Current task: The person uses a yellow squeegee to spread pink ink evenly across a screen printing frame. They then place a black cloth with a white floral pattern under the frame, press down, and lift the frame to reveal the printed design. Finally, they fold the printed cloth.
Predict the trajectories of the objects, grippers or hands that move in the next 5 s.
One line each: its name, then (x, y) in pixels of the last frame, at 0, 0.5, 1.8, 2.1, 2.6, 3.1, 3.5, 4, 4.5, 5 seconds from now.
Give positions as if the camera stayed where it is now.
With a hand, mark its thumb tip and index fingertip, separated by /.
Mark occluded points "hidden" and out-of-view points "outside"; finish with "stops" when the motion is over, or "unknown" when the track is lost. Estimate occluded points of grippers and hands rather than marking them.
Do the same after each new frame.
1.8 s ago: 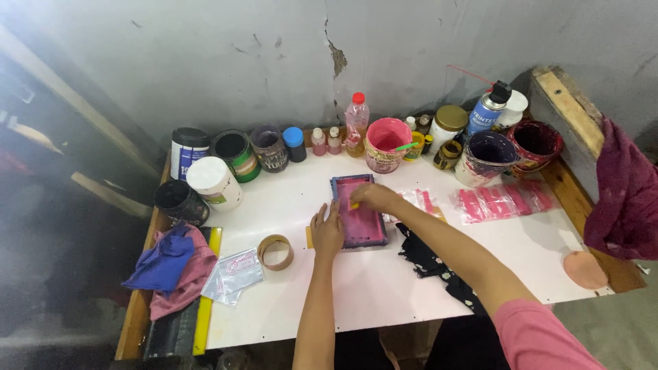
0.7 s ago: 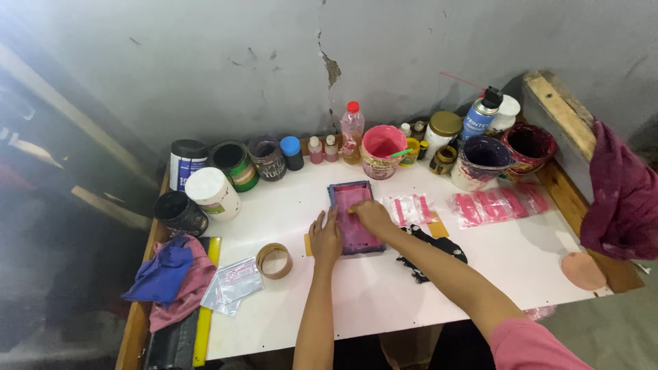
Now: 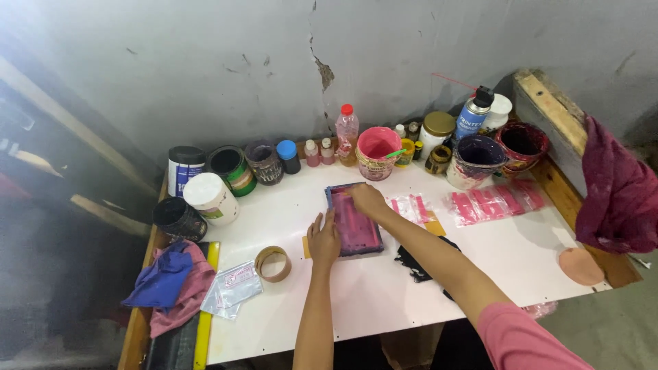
small yellow squeegee: (350, 191) (349, 214) hidden (343, 187) (347, 223) (349, 215) (348, 199) (355, 231) (356, 222) (352, 213)
right hand: (352, 194)/(344, 196) (353, 218)/(352, 221) (344, 199)/(346, 204) (342, 192)/(347, 191) (351, 224)/(346, 223) (356, 220)/(351, 222) (353, 199)/(353, 201) (361, 234)/(361, 235) (357, 227)/(364, 227) (350, 220)/(354, 219)

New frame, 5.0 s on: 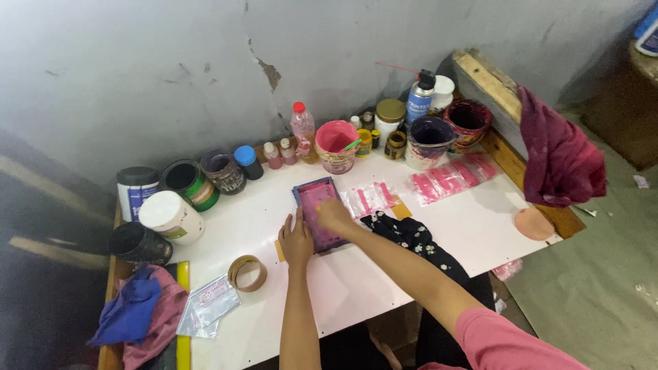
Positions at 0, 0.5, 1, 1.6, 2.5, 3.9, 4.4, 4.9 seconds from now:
small yellow squeegee: (321, 208) (317, 200) (313, 193) (308, 202) (321, 234) (328, 233) (336, 231) (312, 184)
left hand: (304, 223)/(300, 209) (303, 223)/(300, 208) (302, 222)/(299, 207) (302, 222)/(298, 206) (341, 250)/(307, 215) (341, 243)/(300, 218) stops
right hand: (320, 216)/(323, 214) (316, 198)/(320, 202) (310, 196)/(317, 197) (311, 203)/(307, 204) (325, 238)/(323, 240) (329, 226)/(322, 232) (340, 225)/(331, 232) (318, 185)/(317, 186)

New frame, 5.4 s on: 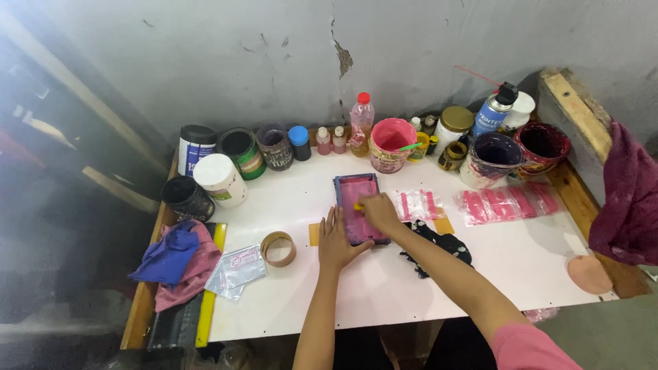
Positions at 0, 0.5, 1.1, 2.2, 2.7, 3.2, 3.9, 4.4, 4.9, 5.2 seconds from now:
small yellow squeegee: (358, 207) (363, 212) (360, 199) hidden hidden (348, 183) (348, 202) (355, 212) (357, 197) (361, 221)
right hand: (364, 211)/(361, 207) (369, 213)/(366, 212) (367, 199)/(360, 199) (347, 197)/(348, 198) (352, 189)/(355, 193) (350, 184)/(350, 187) (351, 202)/(346, 204) (356, 215)/(351, 216) (362, 199)/(356, 197) (364, 223)/(360, 221)

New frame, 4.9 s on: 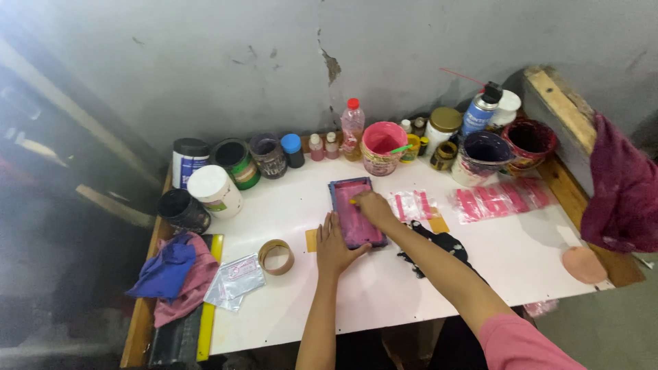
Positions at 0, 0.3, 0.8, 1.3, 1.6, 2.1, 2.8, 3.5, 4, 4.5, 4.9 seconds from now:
small yellow squeegee: (353, 201) (358, 224) (357, 237) (356, 233) (352, 225) (358, 213) (343, 195) (350, 189) (354, 220) (355, 187) (360, 216)
right hand: (357, 202)/(351, 201) (361, 226)/(357, 225) (359, 240)/(356, 240) (356, 237)/(353, 236) (352, 230)/(351, 229) (356, 216)/(355, 215) (344, 194)/(338, 195) (355, 191)/(348, 193) (358, 220)/(352, 220) (359, 188)/(352, 188) (365, 219)/(360, 217)

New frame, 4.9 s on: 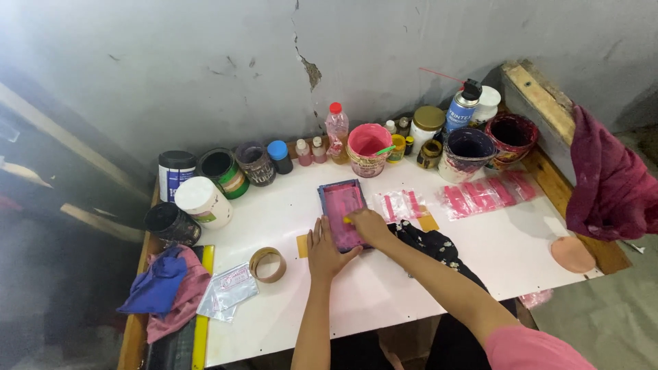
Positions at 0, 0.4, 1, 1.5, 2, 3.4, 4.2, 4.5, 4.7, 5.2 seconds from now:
small yellow squeegee: (347, 220) (353, 240) (352, 220) hidden hidden (343, 241) (348, 244) stops
black floral cloth: (429, 246) (429, 246) (429, 246) (429, 246) (429, 246) (429, 246) (443, 277) (451, 289) (446, 289) (450, 281)
left hand: (362, 248)/(326, 218) (362, 248)/(327, 218) (364, 248)/(327, 216) (364, 252)/(327, 218) (364, 249)/(326, 217) (355, 250)/(328, 218) (377, 288)/(373, 272) (416, 276)/(413, 256) (418, 270)/(405, 263) (415, 269)/(409, 267)
right hand: (353, 223)/(347, 221) (359, 242)/(358, 245) (355, 224)/(356, 223) (334, 217)/(337, 216) (337, 205)/(338, 207) (345, 243)/(346, 244) (420, 270)/(406, 261) (417, 261)/(410, 251) (424, 254)/(415, 251) (419, 244)/(409, 246)

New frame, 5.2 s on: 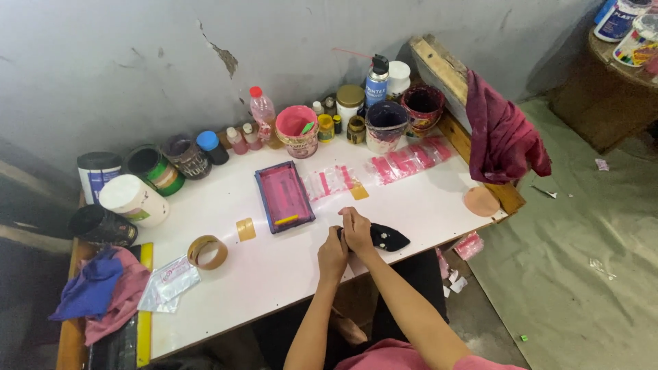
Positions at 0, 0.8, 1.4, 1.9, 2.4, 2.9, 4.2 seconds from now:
screen printing frame with pink ink: (284, 196) (284, 196) (282, 193) (281, 192) (254, 195) (193, 240) (192, 246)
black floral cloth: (376, 237) (343, 238) stops
left hand: (345, 231)/(341, 232) (270, 211)/(262, 215) (268, 213)/(265, 214) (265, 213)/(261, 213) (238, 219)/(232, 219) (177, 270)/(172, 272) (163, 277)/(156, 278)
right hand: (345, 208)/(338, 212) (350, 201)/(353, 186) (347, 194)/(356, 182) (354, 194)/(357, 183) (354, 193)/(357, 181) (353, 192)/(356, 182) (234, 266)/(233, 245)

